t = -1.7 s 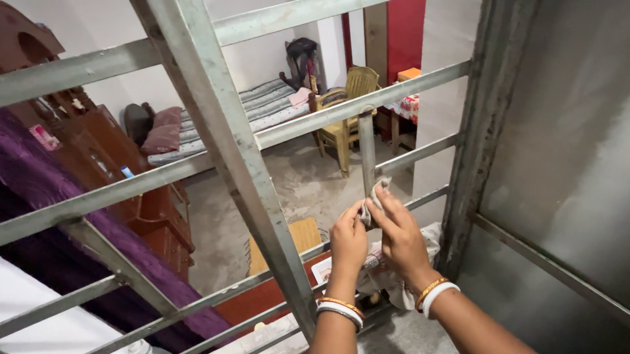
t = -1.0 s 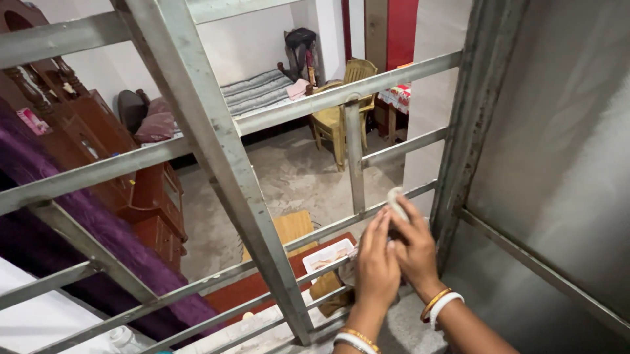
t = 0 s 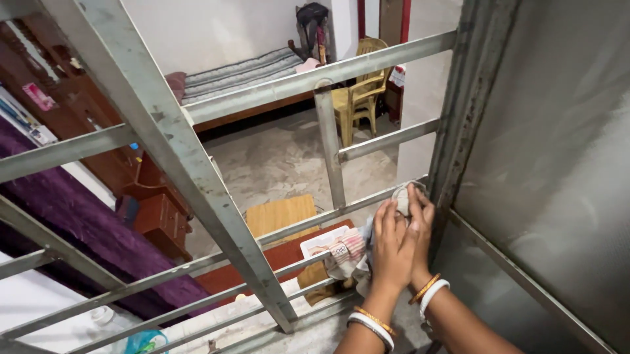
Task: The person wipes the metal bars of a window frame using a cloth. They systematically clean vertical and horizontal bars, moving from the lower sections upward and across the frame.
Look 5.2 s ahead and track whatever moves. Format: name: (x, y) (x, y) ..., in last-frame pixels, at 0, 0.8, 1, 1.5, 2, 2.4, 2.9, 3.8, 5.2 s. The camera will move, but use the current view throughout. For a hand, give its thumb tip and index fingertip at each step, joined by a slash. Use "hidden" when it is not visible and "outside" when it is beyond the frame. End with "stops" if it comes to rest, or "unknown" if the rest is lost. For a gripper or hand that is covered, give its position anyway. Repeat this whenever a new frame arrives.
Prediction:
small grey-white wiping cloth: (406, 198) (399, 198) (406, 198) (396, 201) (376, 222) (410, 201) (395, 195) (364, 206) (353, 215)
left hand: (413, 224)/(393, 202) (409, 236)/(387, 212) (415, 232)/(394, 209) (375, 233)/(360, 214) (372, 232)/(363, 212) (396, 226)/(386, 203) (397, 225)/(381, 203) (382, 240)/(358, 210) (353, 254)/(338, 219)
right hand: (393, 214)/(409, 186) (386, 221)/(396, 188) (394, 215)/(408, 184) (401, 217)/(405, 186) (377, 235)/(381, 213) (401, 215)/(417, 194) (387, 215)/(400, 188) (368, 226)/(376, 194) (346, 237)/(360, 206)

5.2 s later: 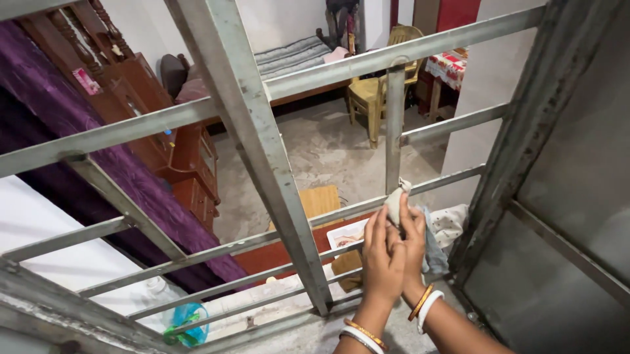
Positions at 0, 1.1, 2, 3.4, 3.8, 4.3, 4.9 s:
small grey-white wiping cloth: (396, 204) (379, 207) (360, 208) (312, 213) (316, 235) stops
left hand: (397, 242)/(381, 207) (376, 245)/(363, 216) (266, 238)/(255, 223) (275, 234)/(275, 220) (273, 234)/(275, 221) (272, 237)/(275, 221) (276, 243)/(275, 222)
right hand: (388, 226)/(403, 194) (372, 233)/(382, 199) (357, 231)/(360, 199) (320, 241)/(309, 211) (328, 251)/(302, 230) (332, 254)/(306, 231) (329, 254)/(308, 227)

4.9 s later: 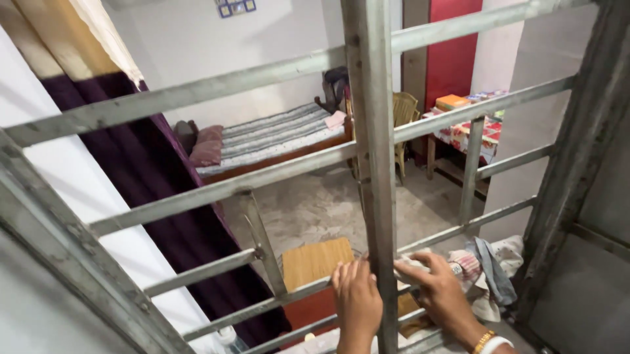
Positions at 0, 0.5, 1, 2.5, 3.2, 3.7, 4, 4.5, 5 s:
small grey-white wiping cloth: (409, 268) (413, 113) outside outside outside outside outside outside outside
left hand: (372, 277)/(368, 256) (332, 220)/(333, 196) (287, 45)/outside (284, 73)/(249, 18) outside outside outside outside outside
right hand: (424, 285)/(403, 258) (433, 135)/(422, 80) outside outside outside outside outside outside outside

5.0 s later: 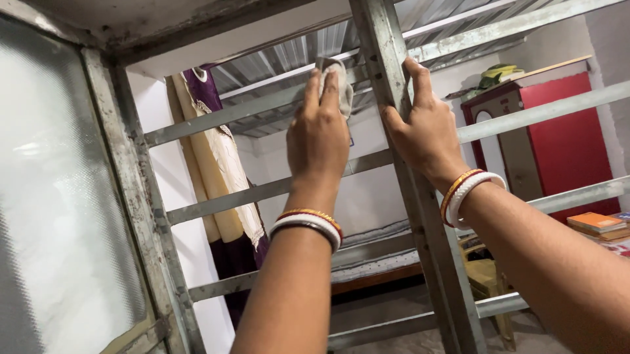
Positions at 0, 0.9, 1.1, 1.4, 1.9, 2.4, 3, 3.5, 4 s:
small grey-white wiping cloth: (335, 86) (278, 107) (293, 101) (260, 116) (257, 118) (243, 127) (223, 127) (218, 129) (194, 138)
left hand: (328, 105)/(326, 71) (286, 125)/(282, 92) (290, 123)/(291, 87) (265, 135)/(260, 100) (256, 137)/(249, 103) (244, 141)/(240, 110) (227, 144)/(222, 109) (223, 144)/(217, 110) (203, 157)/(195, 120)

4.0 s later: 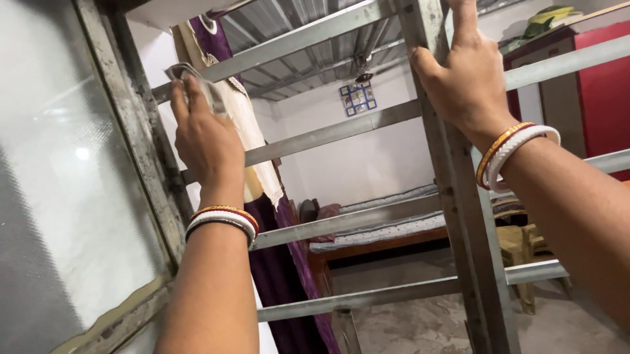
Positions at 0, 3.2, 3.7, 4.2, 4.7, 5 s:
small grey-white wiping cloth: (197, 87) (159, 136) (170, 161) (235, 170) (375, 108) (387, 97)
left hand: (209, 109)/(197, 66) (188, 161)/(162, 133) (201, 176)/(171, 153) (234, 176)/(222, 153) (389, 167)/(350, 90) (349, 173)/(334, 130)

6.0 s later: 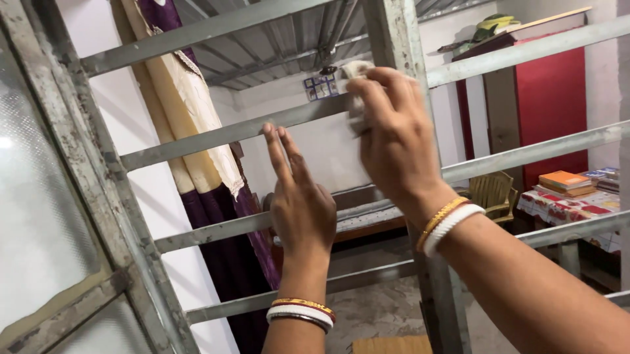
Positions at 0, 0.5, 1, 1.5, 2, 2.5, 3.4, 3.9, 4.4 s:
small grey-white wiping cloth: (358, 93) (349, 102) (342, 99) (327, 110) (313, 120) (295, 126) (323, 124) (305, 138) (367, 92)
left hand: (301, 178)/(278, 127) (307, 182)/(283, 131) (308, 178)/(283, 136) (305, 178)/(285, 160) (292, 187)/(286, 189) (293, 188)/(288, 196) (297, 192)/(290, 200) (316, 154)/(291, 123) (358, 112)/(361, 82)
right hand: (362, 114)/(343, 89) (364, 130)/(342, 98) (356, 126)/(336, 94) (340, 128)/(323, 97) (329, 126)/(314, 101) (319, 137)/(296, 111) (336, 147)/(312, 120) (330, 161)/(313, 131) (397, 106)/(425, 63)

